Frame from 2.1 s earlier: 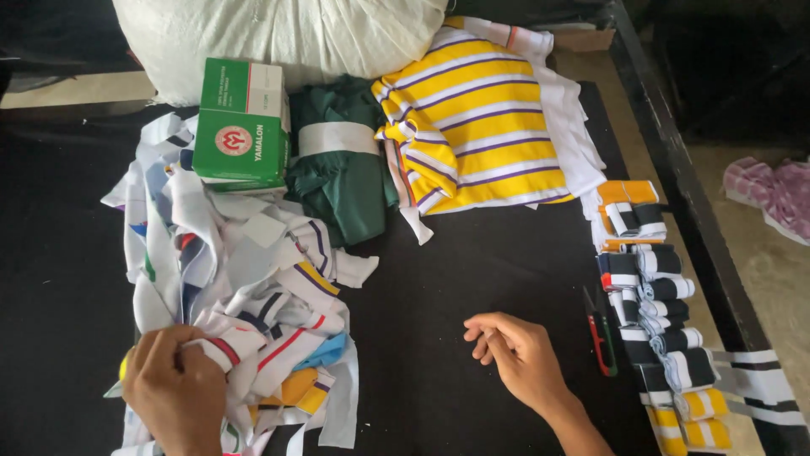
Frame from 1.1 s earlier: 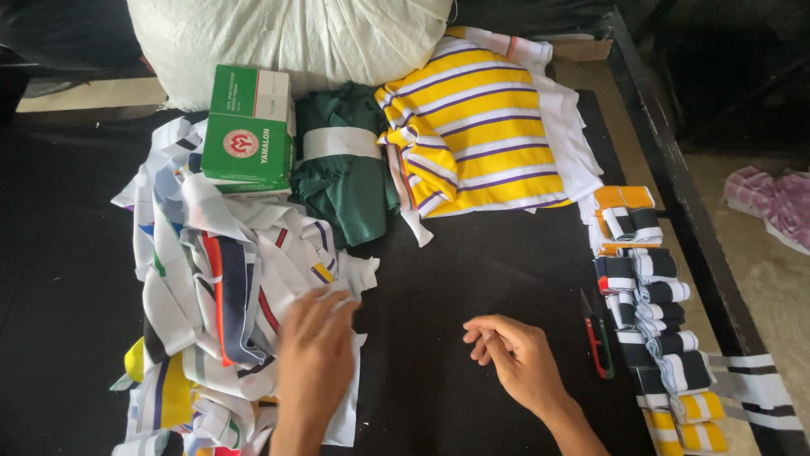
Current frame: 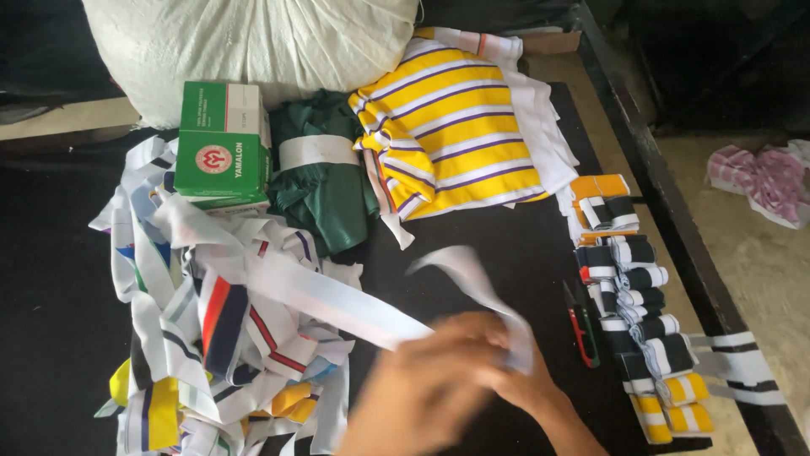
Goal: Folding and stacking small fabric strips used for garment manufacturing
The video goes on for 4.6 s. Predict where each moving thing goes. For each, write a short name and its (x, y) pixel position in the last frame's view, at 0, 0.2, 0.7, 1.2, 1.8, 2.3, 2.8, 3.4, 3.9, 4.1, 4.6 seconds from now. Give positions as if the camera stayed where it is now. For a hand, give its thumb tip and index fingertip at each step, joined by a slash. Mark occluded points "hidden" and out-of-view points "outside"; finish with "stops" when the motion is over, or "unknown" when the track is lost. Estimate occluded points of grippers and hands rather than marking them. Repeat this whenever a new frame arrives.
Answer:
navy and red fabric strip with white back: (373, 319) (520, 389) (479, 368) (477, 314) (495, 281) (497, 285) (509, 296) (516, 325) stops
left hand: (482, 374)/(492, 374) (560, 393)/(566, 387) (426, 303)/(420, 299) (405, 293)/(391, 285) (522, 411)/(524, 388) (451, 374)/(439, 340) (456, 369)/(454, 366) (527, 435)/(529, 426) (515, 409)/(524, 396) (512, 406)/(522, 398) (515, 405)/(515, 406)
right hand: (475, 337)/(455, 319) (467, 352)/(452, 318) (524, 369)/(487, 400) (510, 349)/(505, 349) (532, 240)/(503, 225) (487, 359)/(470, 344) (502, 405)/(500, 394) (545, 455)/(531, 420) (532, 445)/(529, 401) (527, 446)/(526, 405) (524, 453)/(521, 448)

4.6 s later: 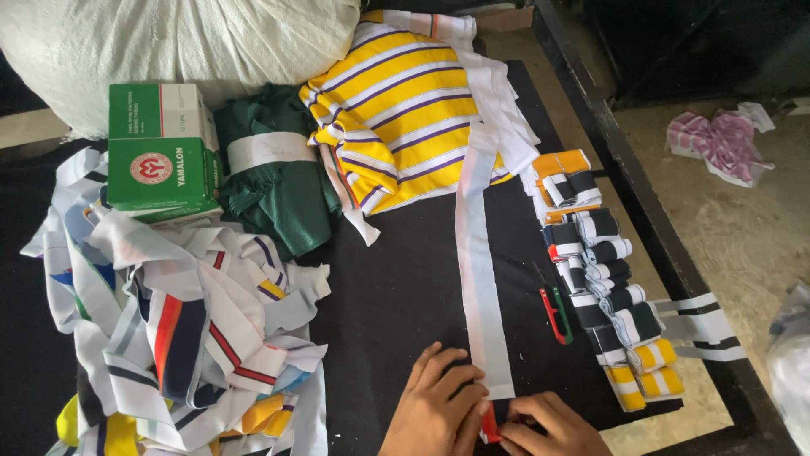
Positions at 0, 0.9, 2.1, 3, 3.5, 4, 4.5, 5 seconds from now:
navy and red fabric strip with white back: (483, 317) (479, 305) (480, 314) (480, 294) (477, 296) (479, 302) (486, 319) (483, 315)
left hand: (484, 395)/(486, 396) (466, 379)/(472, 370) (461, 375)/(473, 351) (455, 371)/(466, 350) (454, 372)/(467, 359) (450, 358)/(466, 328) (457, 360)/(475, 342) (467, 367)/(462, 363)
right hand: (503, 437)/(500, 433) (494, 361)/(486, 343) (495, 405)/(490, 401) (492, 330)/(481, 313) (493, 329)/(477, 312) (493, 369)/(487, 354) (496, 381)/(492, 376) (494, 344)/(486, 333)

